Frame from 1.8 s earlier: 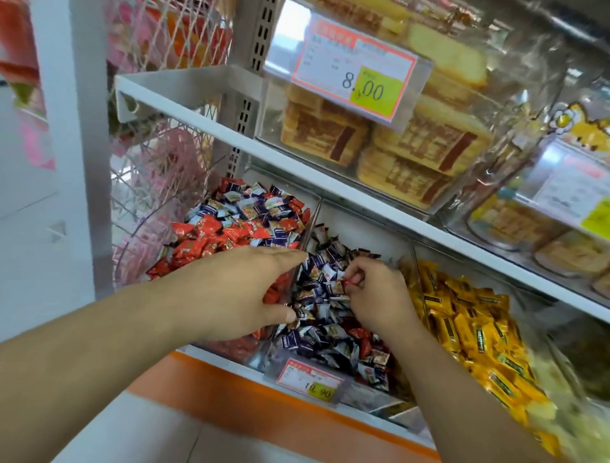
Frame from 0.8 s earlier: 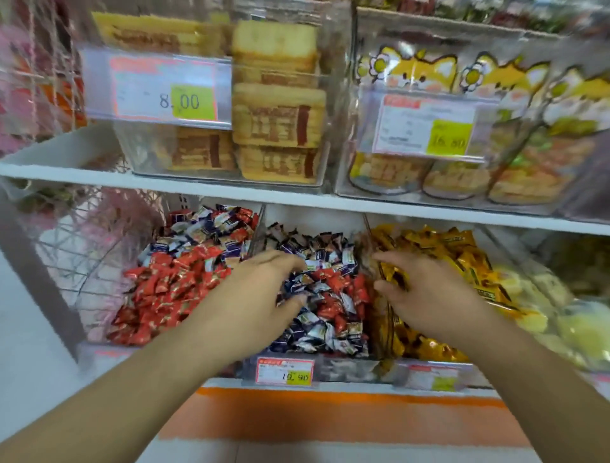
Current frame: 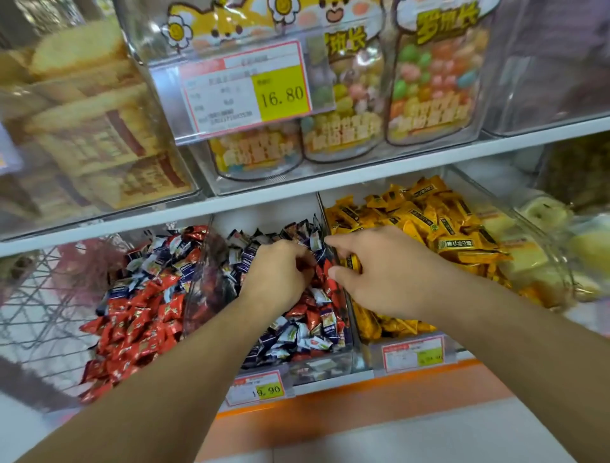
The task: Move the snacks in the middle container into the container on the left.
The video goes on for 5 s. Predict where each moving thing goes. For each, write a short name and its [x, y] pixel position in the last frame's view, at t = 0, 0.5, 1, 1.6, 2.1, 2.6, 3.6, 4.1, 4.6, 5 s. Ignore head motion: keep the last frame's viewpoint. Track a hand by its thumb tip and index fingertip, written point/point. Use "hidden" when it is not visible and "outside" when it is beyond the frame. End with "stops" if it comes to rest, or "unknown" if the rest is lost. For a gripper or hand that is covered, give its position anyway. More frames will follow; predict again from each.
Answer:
red wrapped candy: [275, 264] [249, 262] hidden hidden hidden hidden hidden hidden hidden hidden
red wrapped candy: hidden hidden hidden [319, 271] [319, 274] [297, 283] hidden hidden hidden hidden
left hand: [309, 268]/[316, 263] [253, 267]/[252, 257] [178, 309]/[183, 275] [332, 291]/[325, 248] [328, 284]/[323, 270] [291, 285]/[292, 281] [204, 326]/[205, 278] [184, 321]/[192, 283] [74, 301]/[90, 266] [231, 310]/[238, 274]
right hand: [328, 261]/[322, 224] [329, 264]/[319, 232] [329, 266]/[316, 234] [333, 265]/[321, 225] [332, 271]/[320, 232] [334, 271]/[322, 231] [278, 317]/[261, 290] [283, 296]/[273, 298] [164, 285]/[143, 257] [335, 264]/[315, 241]

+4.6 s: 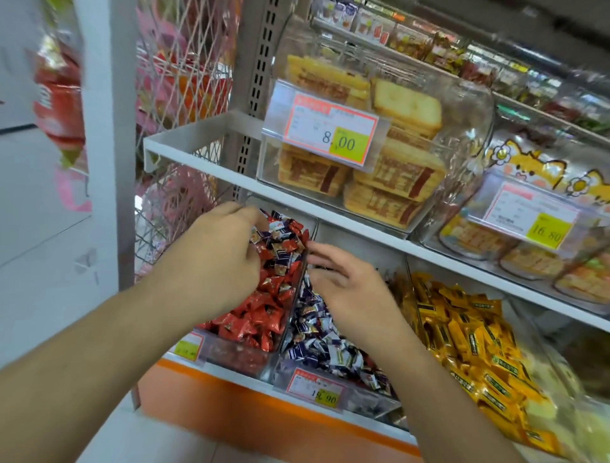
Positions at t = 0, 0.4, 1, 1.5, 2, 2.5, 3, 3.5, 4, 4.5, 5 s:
red wrapped candy: hidden [377, 327] [390, 349] [396, 330] [277, 268] hidden hidden hidden hidden hidden hidden
red wrapped candy: hidden hidden hidden hidden [370, 339] [366, 337] [376, 310] hidden hidden hidden hidden
left hand: [249, 244]/[269, 224] [351, 320]/[365, 296] [382, 364]/[397, 348] [390, 334]/[401, 326] [280, 276]/[295, 267] [371, 345]/[381, 330] [370, 304]/[371, 310] [323, 300]/[334, 289] [386, 362]/[390, 347] [389, 368]/[396, 364] [388, 354]/[392, 357]
right hand: [312, 271]/[305, 240] [429, 330]/[416, 301] [429, 331]/[420, 304] [430, 334]/[421, 304] [428, 331]/[416, 306] [427, 328]/[417, 302] [429, 330]/[419, 305] [430, 333]/[417, 308] [429, 326]/[418, 306] stops

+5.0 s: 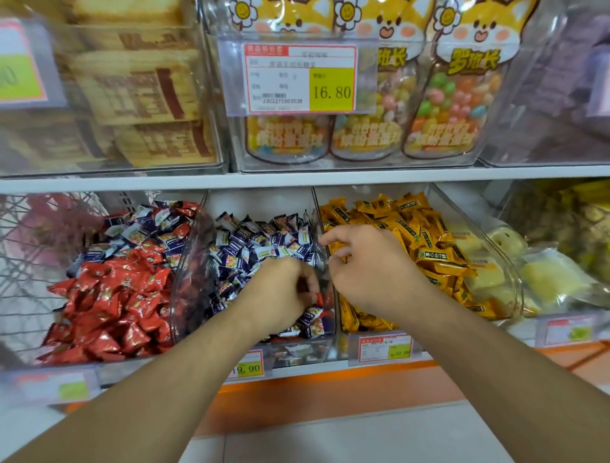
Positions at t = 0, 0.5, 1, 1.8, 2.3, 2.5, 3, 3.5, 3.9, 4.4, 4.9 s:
red wrapped candy: [317, 300] [263, 255] [194, 236] hidden hidden hidden hidden hidden hidden hidden hidden
left hand: [314, 296]/[315, 297] [260, 258]/[259, 256] [184, 233]/[181, 229] [286, 272]/[302, 262] [289, 275]/[298, 271] [290, 275]/[297, 276] [150, 249]/[148, 244] [189, 286]/[183, 234] [189, 283]/[185, 233] [187, 282]/[188, 237] [196, 283]/[196, 243]
right hand: [334, 252]/[320, 233] [325, 255]/[317, 234] [315, 256]/[314, 235] [324, 260]/[314, 237] [325, 258]/[319, 232] [323, 259]/[318, 234] [322, 261]/[315, 242] [280, 267]/[269, 251] [288, 265]/[277, 269] [291, 266]/[284, 271] [280, 247]/[278, 257]

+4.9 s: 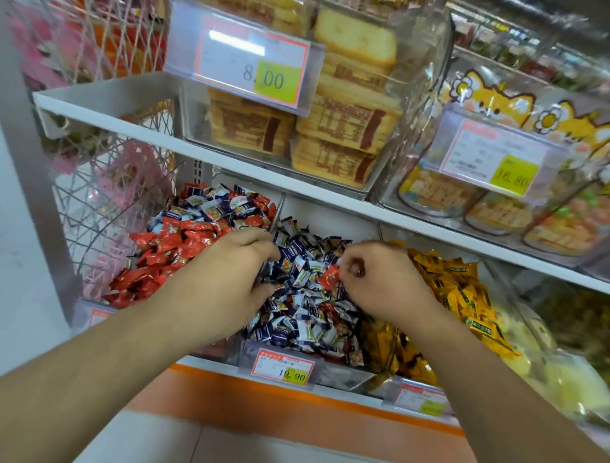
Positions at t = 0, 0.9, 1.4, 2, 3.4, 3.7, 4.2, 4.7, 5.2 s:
red wrapped candy: hidden [291, 299] [292, 299] [310, 273] hidden hidden hidden hidden hidden
red wrapped candy: hidden hidden hidden hidden hidden [277, 309] [267, 259] hidden hidden
red wrapped candy: hidden hidden hidden hidden hidden hidden [280, 312] [284, 310] [292, 280]
left hand: [279, 281]/[287, 244] [268, 296]/[281, 244] [266, 298]/[280, 247] [269, 293]/[282, 246] [262, 307]/[281, 249] [261, 307]/[279, 249] [275, 277]/[283, 249] [268, 289]/[279, 243] [267, 280]/[279, 244]
right hand: [350, 271]/[347, 280] [311, 296]/[311, 291] [288, 305]/[286, 290] [309, 274]/[313, 279] [285, 300]/[277, 293] [286, 303]/[277, 305] [276, 268]/[279, 258] [287, 309]/[280, 304] [301, 271]/[297, 278]

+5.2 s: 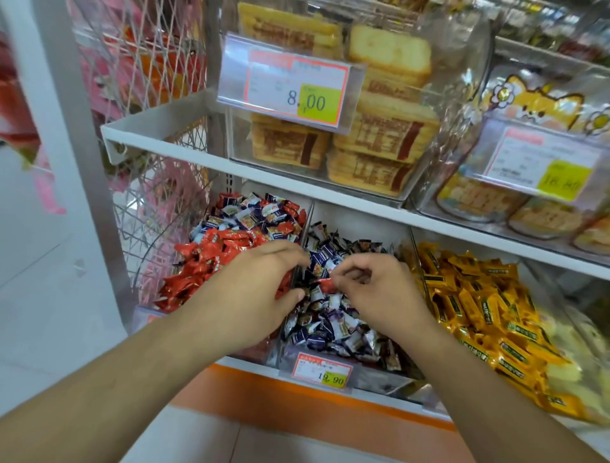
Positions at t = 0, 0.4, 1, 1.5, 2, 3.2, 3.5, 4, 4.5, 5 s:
red wrapped candy: [328, 285] [255, 246] hidden hidden hidden hidden hidden hidden hidden hidden
red wrapped candy: hidden hidden hidden hidden hidden [372, 306] [388, 280] [271, 255] hidden hidden
red wrapped candy: hidden hidden hidden hidden hidden hidden hidden hidden [359, 305] [262, 247]
left hand: [306, 286]/[315, 251] [263, 254]/[269, 224] [395, 348]/[404, 301] [360, 294]/[372, 293] [373, 334]/[377, 310] [362, 293]/[359, 280] [368, 295]/[367, 268] [279, 261]/[289, 229] [336, 291]/[344, 270] [265, 256]/[270, 230]
right hand: [336, 276]/[333, 283] [339, 265]/[333, 258] [420, 305]/[409, 290] [425, 305]/[417, 308] [426, 306]/[420, 311] [377, 302]/[379, 292] [387, 282]/[396, 283] [368, 322]/[350, 313] [366, 298]/[363, 298] [380, 280]/[375, 278]

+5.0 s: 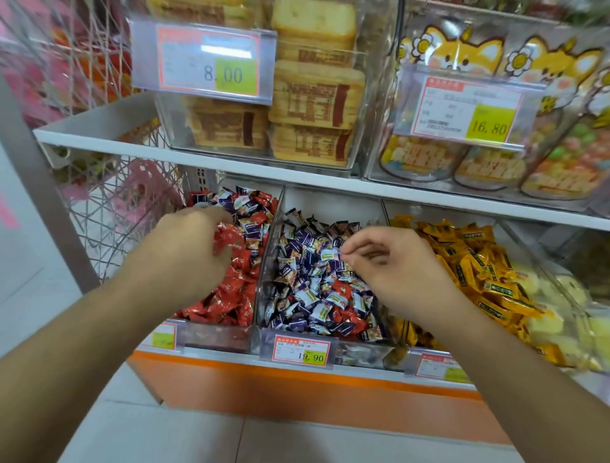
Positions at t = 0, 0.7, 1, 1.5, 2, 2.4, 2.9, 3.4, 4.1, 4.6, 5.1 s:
red wrapped candy: hidden hidden hidden hidden [343, 290] [343, 290] [346, 291] [267, 226] hidden hidden hidden
red wrapped candy: hidden hidden hidden hidden hidden hidden hidden hidden hidden [360, 322] [362, 282]
left hand: [229, 245]/[234, 219] [275, 271]/[279, 221] [273, 272]/[276, 220] [291, 268]/[295, 240] [317, 281]/[330, 260] [345, 301]/[358, 278] [345, 294]/[359, 289] [273, 235]/[274, 220] [369, 324]/[370, 307] [359, 324]/[368, 319] [359, 282]/[357, 289]
right hand: [347, 255]/[341, 253] [290, 290]/[288, 295] [295, 294]/[291, 299] [296, 250]/[292, 253] [385, 273]/[375, 256] [392, 269]/[385, 252] [391, 271]/[384, 260] [391, 273]/[381, 262] [393, 279]/[383, 262] stops

